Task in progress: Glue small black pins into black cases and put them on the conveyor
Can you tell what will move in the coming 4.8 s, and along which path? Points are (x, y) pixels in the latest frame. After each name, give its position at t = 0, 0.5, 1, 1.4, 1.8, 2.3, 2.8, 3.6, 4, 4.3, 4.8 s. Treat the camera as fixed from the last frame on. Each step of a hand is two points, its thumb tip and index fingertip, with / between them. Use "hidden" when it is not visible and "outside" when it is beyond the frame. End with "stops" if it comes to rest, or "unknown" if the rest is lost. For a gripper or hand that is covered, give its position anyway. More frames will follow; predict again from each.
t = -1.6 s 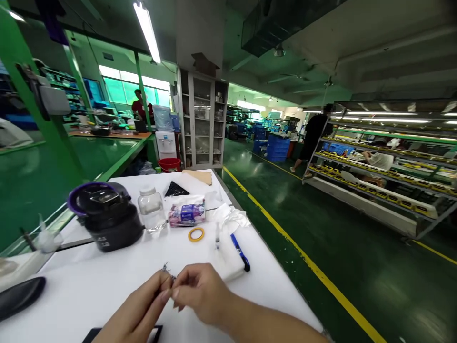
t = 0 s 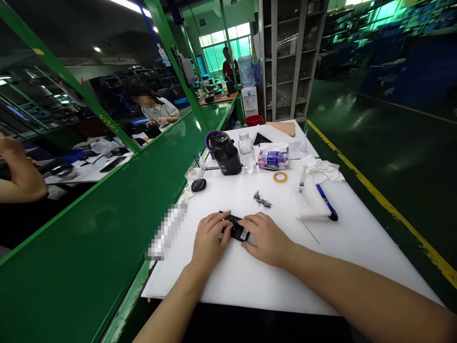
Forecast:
left hand: (230, 227)/(233, 227) (229, 224)/(230, 225) (229, 224)/(226, 211) (230, 222)/(226, 210) (228, 220)/(225, 210) (232, 220)/(227, 209) (224, 219)/(225, 205) (230, 219)/(230, 208) stops

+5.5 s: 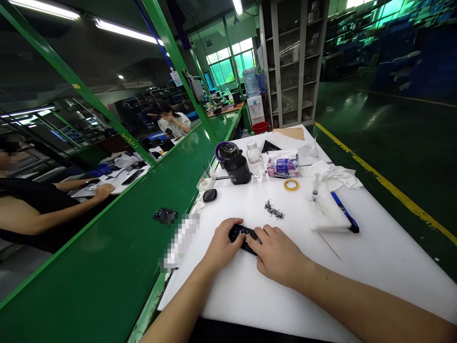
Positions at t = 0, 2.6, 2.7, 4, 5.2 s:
black rectangular case: (245, 238) (281, 225) (304, 223) (299, 218) (297, 219)
glue syringe: (315, 189) (345, 163) (348, 165) (341, 199) (325, 189)
left hand: (242, 234)/(243, 221) (275, 237)/(268, 195) (291, 234)/(290, 195) (300, 233)/(292, 194) (292, 230)/(289, 196)
right hand: (261, 255)/(247, 238) (338, 157)/(332, 153) (350, 155)/(335, 151) (356, 172)/(342, 212) (323, 180)/(318, 195)

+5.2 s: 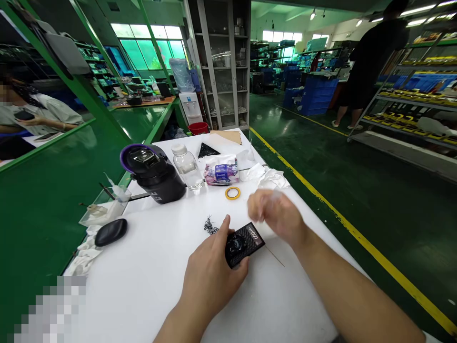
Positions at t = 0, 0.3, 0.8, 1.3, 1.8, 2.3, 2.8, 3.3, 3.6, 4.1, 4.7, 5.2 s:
black rectangular case: (241, 245) (236, 277) (209, 284) (209, 278) (208, 280) (184, 299) (178, 297) (185, 295) stops
small black pin: hidden hidden hidden hidden hidden (191, 232) (187, 231) (188, 229) (208, 235) (212, 237) (210, 241) (210, 244)
left hand: (238, 256)/(230, 216) (226, 286)/(235, 241) (198, 222)/(200, 222) (202, 224)/(206, 227) (204, 222)/(203, 224) (186, 236)/(186, 237) (187, 234)/(185, 232) (187, 230)/(188, 227) (200, 243)/(209, 237) (202, 243)/(209, 236) (206, 241)/(206, 254) (203, 248)/(207, 250)
right hand: (263, 200)/(260, 214) (253, 181)/(254, 189) (217, 290)/(215, 257) (224, 297)/(211, 266) (222, 298)/(211, 264) (198, 322)/(198, 282) (201, 295)/(199, 271) (204, 273)/(199, 263) (211, 241)/(208, 244) (212, 243)/(213, 250) (218, 248)/(212, 257) (214, 247)/(213, 252)

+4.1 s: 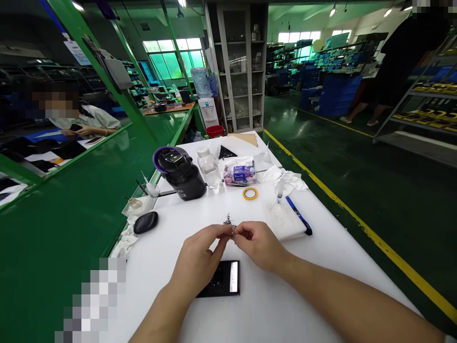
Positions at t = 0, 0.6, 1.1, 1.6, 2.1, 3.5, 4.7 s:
black rectangular case: (216, 278) (216, 278) (216, 278) (216, 278) (211, 282) (197, 287) (199, 285)
small black pin: (233, 232) (232, 235) (233, 238) (234, 240) (193, 237) hidden hidden
left hand: (225, 237)/(232, 230) (229, 235)/(228, 247) (227, 241)/(230, 243) (227, 241)/(233, 243) (188, 241)/(189, 240) (191, 283)/(194, 285) (192, 278)/(189, 254)
right hand: (234, 238)/(234, 244) (239, 243)/(234, 250) (236, 240)/(235, 246) (236, 242)/(235, 246) (241, 297)/(219, 264) (222, 307)/(200, 281) (221, 305)/(200, 283)

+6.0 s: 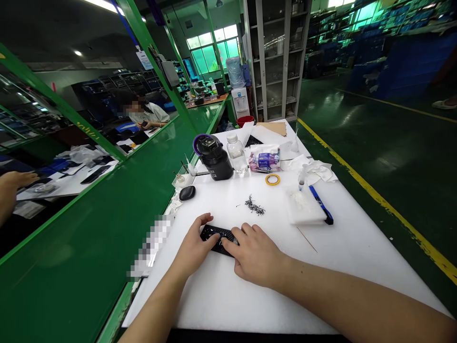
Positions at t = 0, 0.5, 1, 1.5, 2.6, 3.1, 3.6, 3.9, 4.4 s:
right hand: (236, 259)/(225, 242) (237, 259)/(223, 241) (238, 258)/(224, 241) (238, 260)/(222, 240) (240, 258)/(225, 240) (247, 239)/(238, 238) (289, 187)/(289, 173) (297, 181)/(302, 163) (296, 178)/(295, 173)

